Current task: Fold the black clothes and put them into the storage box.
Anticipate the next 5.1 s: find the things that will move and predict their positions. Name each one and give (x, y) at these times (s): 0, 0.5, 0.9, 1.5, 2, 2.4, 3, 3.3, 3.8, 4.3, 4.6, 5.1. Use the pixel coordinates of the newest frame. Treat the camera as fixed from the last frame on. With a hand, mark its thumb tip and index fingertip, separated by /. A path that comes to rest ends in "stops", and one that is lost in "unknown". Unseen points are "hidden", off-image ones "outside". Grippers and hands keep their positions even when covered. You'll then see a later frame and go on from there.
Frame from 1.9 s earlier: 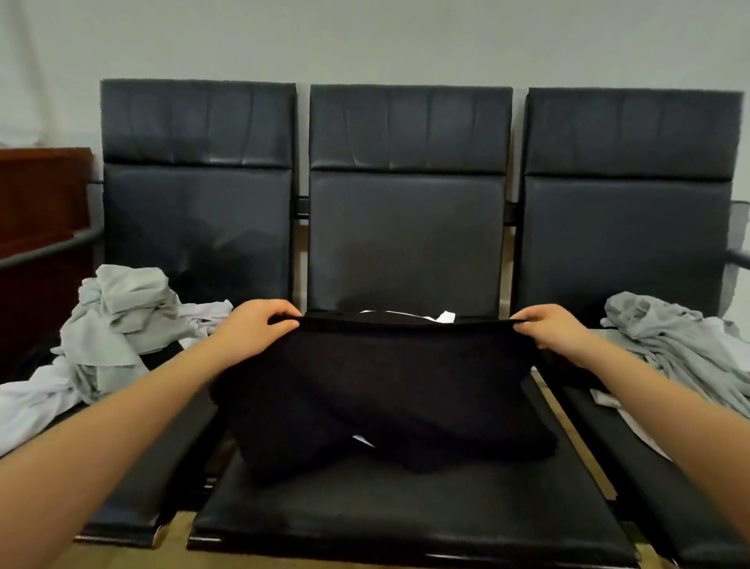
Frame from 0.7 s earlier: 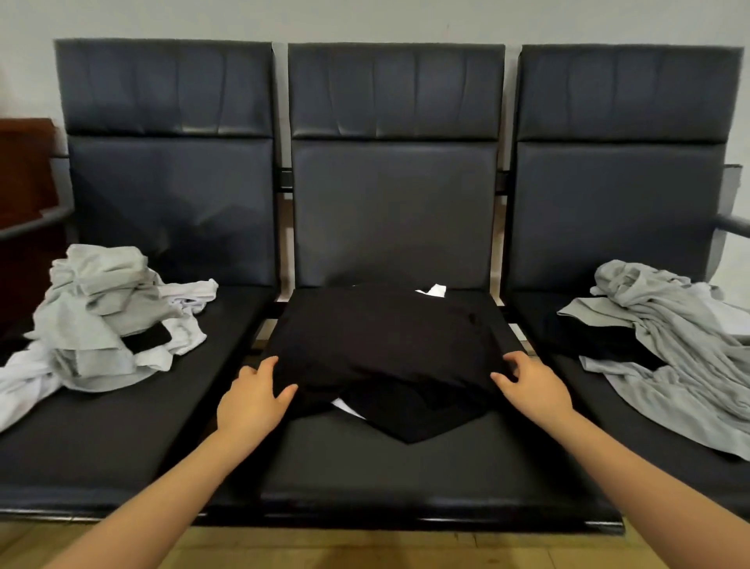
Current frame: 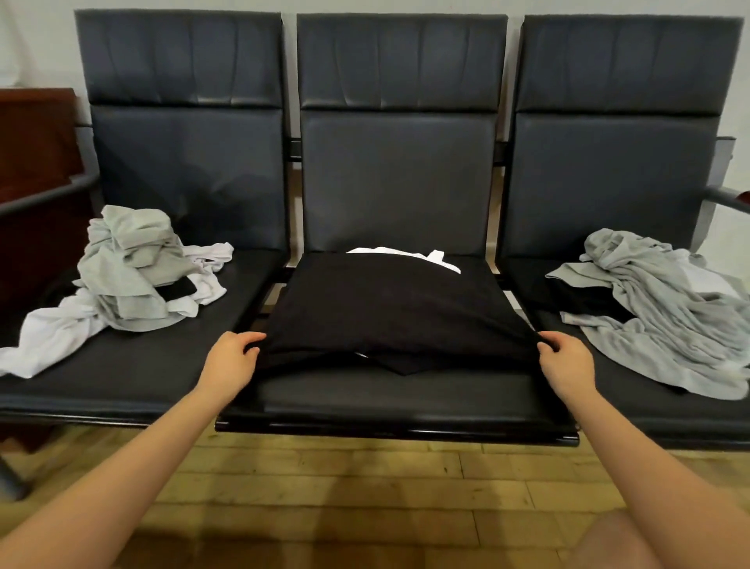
black garment: (396, 311) (399, 323) (391, 323) (372, 318) (364, 323) (365, 322) (366, 323) (365, 323) (383, 319) (340, 330) (348, 324) (345, 322)
left hand: (254, 349)/(262, 336) (280, 355)/(288, 329) (363, 312)/(362, 284) (357, 303)/(357, 289) (366, 305)/(362, 289) (375, 308)/(372, 288) (370, 303)/(368, 281) (367, 300)/(368, 280) (379, 314)/(384, 296) (315, 287)/(321, 285) (328, 306)/(318, 283) (331, 309)/(328, 288)
right hand: (542, 342)/(539, 334) (519, 347)/(520, 334) (492, 324)/(499, 323) (441, 258)/(440, 244) (444, 294)/(438, 289) (420, 286)/(428, 276) (419, 293)/(432, 289) (423, 284)/(426, 287) (461, 274)/(467, 258) (345, 269)/(343, 259) (363, 298)/(379, 285) (360, 290)/(373, 265)

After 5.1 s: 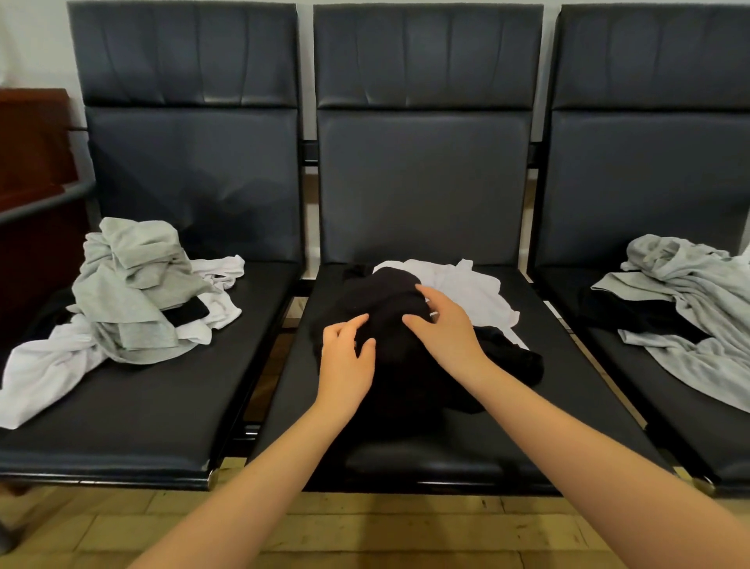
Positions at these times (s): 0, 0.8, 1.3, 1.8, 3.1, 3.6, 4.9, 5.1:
black garment: (387, 350) (393, 389) (370, 396) (407, 402) (407, 400) (418, 408) outside outside
left hand: (371, 335)/(365, 309) (361, 340)/(326, 313) (343, 339)/(330, 317) (361, 360)/(361, 345) (331, 346)/(321, 330) (374, 387)/(363, 349) outside outside
right hand: (405, 312)/(416, 283) (406, 358)/(398, 336) (379, 404)/(375, 362) (468, 391)/(468, 377) (460, 370)/(463, 347) (462, 413)/(477, 378) (112, 400)/(116, 366) outside

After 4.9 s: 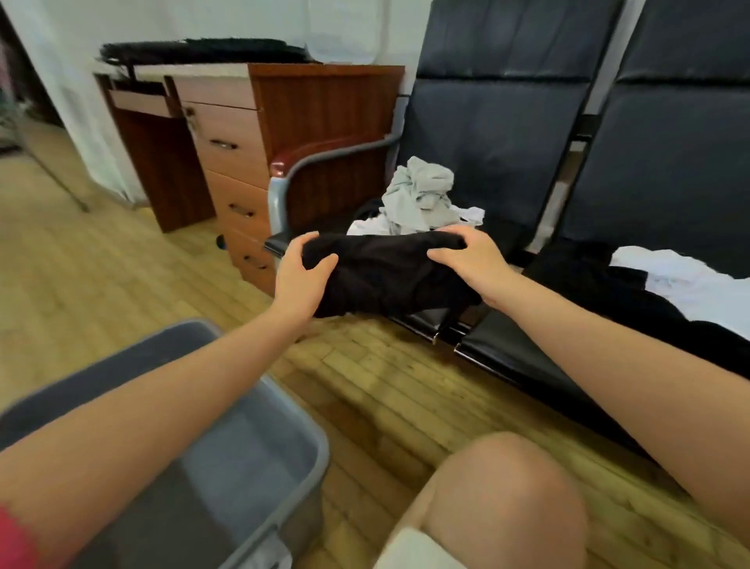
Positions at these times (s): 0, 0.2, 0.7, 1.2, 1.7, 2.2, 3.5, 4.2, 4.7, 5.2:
black garment: (387, 273) (291, 308) (203, 431) (224, 536) (219, 546) hidden hidden hidden hidden hidden
black tank top: (621, 303) (621, 303) (621, 303) (621, 303) (621, 303) (621, 303) (660, 309) (608, 328) (632, 337) (598, 327)
left hand: (333, 252)/(320, 231) (246, 293)/(232, 274) (174, 433)/(160, 410) (186, 559)/(175, 544) (216, 415)/(222, 407) (483, 256)/(493, 246) (562, 252)/(574, 247) (534, 273)/(535, 263) (615, 318)/(633, 310) (487, 283)/(500, 272)
right hand: (426, 249)/(429, 234) (336, 280)/(336, 266) (243, 392)/(241, 385) (255, 488)/(252, 485) (253, 393)/(249, 379) (576, 298)/(573, 290) outside/(725, 274) (705, 300)/(686, 290) (702, 330)/(683, 322) (614, 350)/(607, 328)

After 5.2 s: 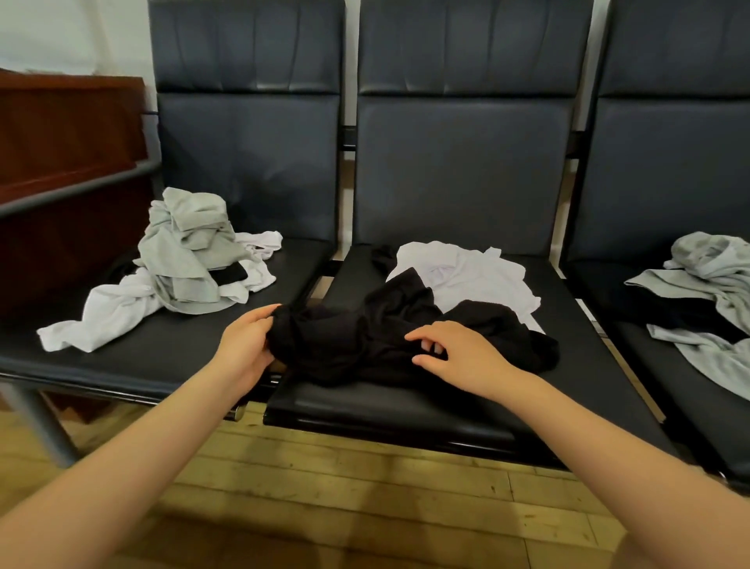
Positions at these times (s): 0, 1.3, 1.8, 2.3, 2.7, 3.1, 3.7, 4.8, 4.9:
black tank top: (393, 340) (400, 347) (406, 349) (409, 347) (415, 348) (403, 299) hidden (442, 332) (442, 332)
left hand: (280, 325)/(292, 307) (340, 334)/(345, 320) (335, 338)/(345, 330) (356, 369)/(367, 337) (343, 344)/(357, 335) (314, 205)/(328, 195) outside (388, 207)/(378, 200) (392, 229)/(382, 220)
right hand: (412, 356)/(403, 334) (431, 339)/(425, 320) (430, 351)/(424, 328) (440, 357)/(432, 332) (461, 314)/(450, 311) (509, 197)/(495, 191) unknown

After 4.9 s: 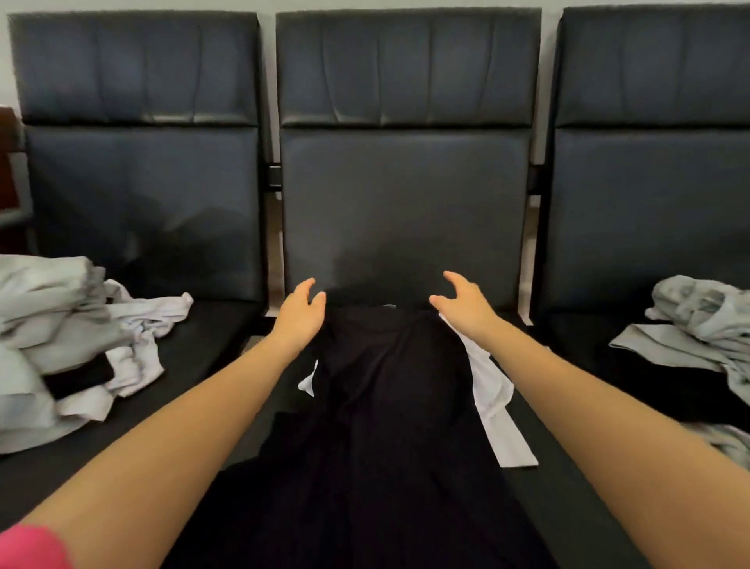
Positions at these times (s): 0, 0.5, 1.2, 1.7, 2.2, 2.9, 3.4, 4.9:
black tank top: (387, 452) (388, 518) (373, 513) (386, 517) outside (373, 507) (369, 568) (396, 534)
left hand: (321, 293)/(311, 279) (301, 437)/(287, 401) (187, 403)/(192, 383) (216, 463)/(206, 430) outside/(232, 544) (216, 445)/(226, 424) (212, 520)/(231, 503) (281, 438)/(270, 393)
right hand: (432, 298)/(446, 272) (426, 430)/(433, 419) (567, 411)/(553, 393) (527, 480)/(546, 443) outside (524, 460)/(527, 427) (555, 527)/(537, 495) (498, 453)/(506, 436)

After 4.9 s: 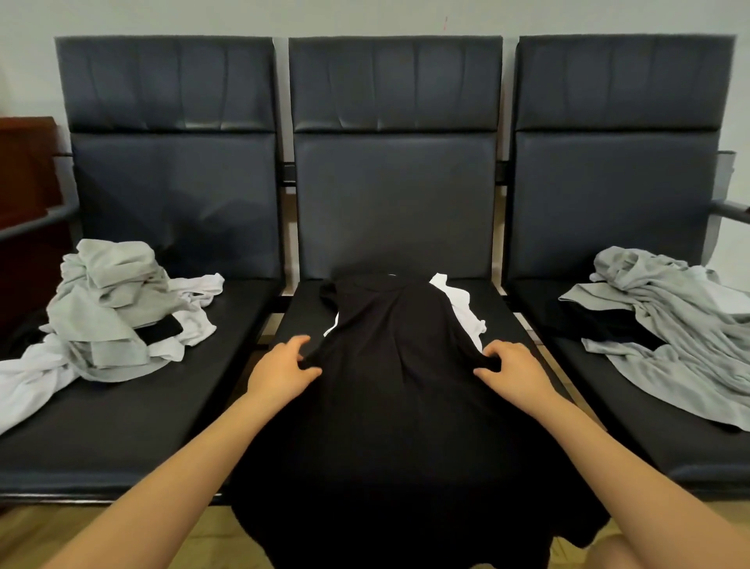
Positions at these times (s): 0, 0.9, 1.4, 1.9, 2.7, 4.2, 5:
black tank top: (404, 422) (414, 421) (411, 404) (411, 403) (387, 373) (414, 438) (399, 393)
left hand: (319, 364)/(307, 336) (336, 349)/(320, 321) (299, 328)/(303, 307) (296, 348)/(296, 319) (349, 266)/(341, 262) (325, 378)/(336, 370) (333, 293)/(342, 285)
right hand: (473, 366)/(479, 356) (485, 367)/(483, 356) (531, 336)/(530, 336) (516, 339)/(520, 336) (399, 298)/(395, 302) (449, 389)/(443, 387) (440, 288)/(438, 285)

